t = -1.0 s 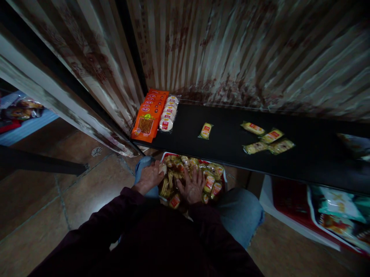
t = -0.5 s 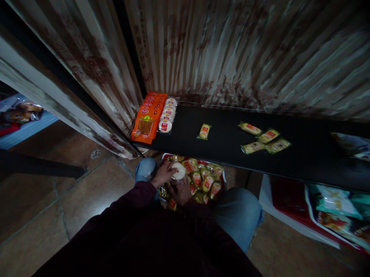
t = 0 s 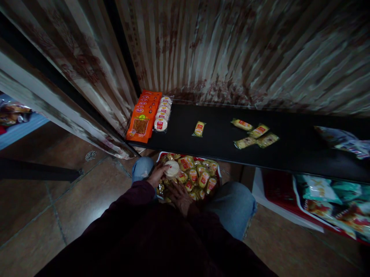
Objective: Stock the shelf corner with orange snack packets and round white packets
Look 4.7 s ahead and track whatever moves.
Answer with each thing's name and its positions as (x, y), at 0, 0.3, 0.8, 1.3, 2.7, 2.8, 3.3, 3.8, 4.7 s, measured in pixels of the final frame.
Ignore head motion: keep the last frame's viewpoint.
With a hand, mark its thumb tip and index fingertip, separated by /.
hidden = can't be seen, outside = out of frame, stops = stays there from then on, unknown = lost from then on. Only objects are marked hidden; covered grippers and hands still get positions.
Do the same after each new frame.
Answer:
round white snack packet with red label: (172, 168) (171, 168) (176, 172) (177, 172) (181, 168) (181, 170) (181, 173) (180, 174) (176, 168)
left hand: (170, 166)/(170, 165) (169, 165)/(169, 165) (176, 169)/(173, 167) (176, 166)/(176, 166) (177, 177)/(180, 170) (177, 181)/(182, 174) (176, 185)/(183, 181) (174, 175)/(172, 165) (170, 169)/(170, 163)
right hand: (170, 201)/(165, 194) (168, 187)/(166, 179) (189, 179)/(185, 175) (181, 181)/(179, 170) (190, 170)/(182, 166) (189, 172)/(183, 169) (185, 175)/(186, 173) (185, 176)/(185, 173) (181, 169)/(181, 168)

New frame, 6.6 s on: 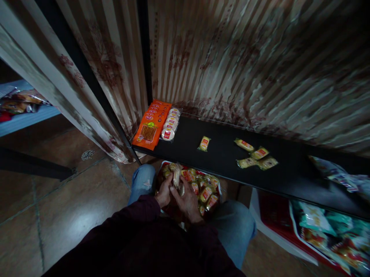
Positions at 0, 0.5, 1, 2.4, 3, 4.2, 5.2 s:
round white snack packet with red label: (176, 177) (178, 173) (175, 159) (169, 137) (168, 137) (168, 141) (168, 141)
left hand: (174, 172)/(180, 174) (175, 174)/(174, 164) (168, 160)/(168, 156) (166, 150)/(169, 139) (166, 152)/(169, 139) (177, 198)/(182, 184) (183, 190)/(185, 181)
right hand: (172, 188)/(178, 177) (182, 178)/(180, 173) (178, 164)/(180, 156) (173, 144)/(173, 140) (173, 144)/(175, 139) (187, 195)/(190, 185) (189, 195)/(188, 185)

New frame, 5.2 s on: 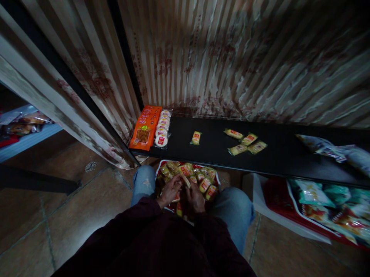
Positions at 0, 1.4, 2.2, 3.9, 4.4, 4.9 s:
round white snack packet with red label: (186, 181) (182, 187) (181, 181) (182, 177) (181, 178) (174, 175)
left hand: (180, 183)/(182, 175) (174, 179)/(179, 176) (174, 178)/(173, 170) (177, 180)/(179, 175) (181, 178)/(180, 175) (172, 173)/(175, 173)
right hand: (187, 187)/(186, 179) (188, 183)/(188, 180) (186, 183)/(187, 180) (188, 181)/(188, 177) (177, 185)/(180, 175) (180, 184)/(181, 176)

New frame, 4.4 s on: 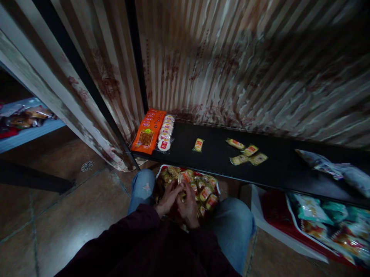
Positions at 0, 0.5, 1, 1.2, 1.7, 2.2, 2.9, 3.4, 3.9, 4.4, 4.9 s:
round white snack packet with red label: (183, 185) (176, 181) (179, 180) (181, 180) (176, 177) (170, 165) (164, 149) (165, 147) (165, 145) stops
left hand: (183, 185)/(182, 181) (174, 179)/(176, 179) (170, 179)/(176, 178) (178, 184)/(178, 178) (170, 181)/(172, 173) (164, 169)/(166, 162) (162, 159)/(162, 148) stops
right hand: (178, 192)/(182, 181) (182, 191)/(183, 182) (181, 189)/(181, 181) (181, 188)/(182, 180) (182, 183)/(181, 178) (175, 169)/(176, 164) (169, 154)/(169, 151) (167, 151)/(171, 146) stops

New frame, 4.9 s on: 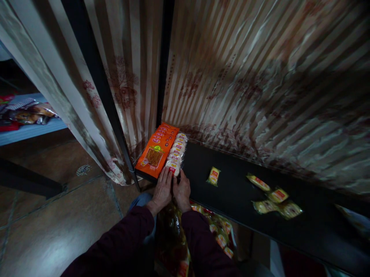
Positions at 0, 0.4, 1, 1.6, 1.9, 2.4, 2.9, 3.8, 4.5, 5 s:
left hand: (169, 185)/(172, 172) (168, 187)/(173, 172) (168, 186)/(173, 172) (167, 186)/(173, 172) (171, 186)/(176, 175) (172, 183)/(177, 173) (172, 186)/(177, 173) (182, 249)/(188, 233) (183, 268)/(186, 257) (184, 242)/(188, 232)
right hand: (176, 177)/(180, 169) (177, 174)/(182, 167) (177, 171)/(183, 165) (178, 172)/(183, 167) (184, 165)/(186, 162) (183, 160)/(184, 158) (189, 172)/(189, 168) unknown

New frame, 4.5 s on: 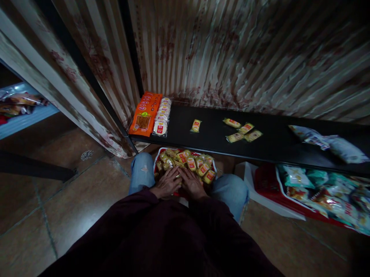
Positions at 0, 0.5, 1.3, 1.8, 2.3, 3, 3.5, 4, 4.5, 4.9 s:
left hand: (179, 186)/(182, 180) (179, 173)/(182, 167) (177, 170)/(174, 159) (176, 170)/(176, 159) (179, 165)/(179, 155) (178, 164)/(181, 156) (176, 166)/(179, 159) (172, 192)/(177, 189) (173, 191)/(181, 187) (175, 187)/(180, 186)
right hand: (183, 183)/(178, 170) (182, 175)/(183, 163) (184, 185)/(180, 169) (183, 177)/(183, 166) (185, 169)/(188, 163) (186, 163)/(188, 156) (184, 169)/(184, 162) (185, 185)/(183, 184) (185, 185)/(182, 183) (186, 182)/(183, 181)

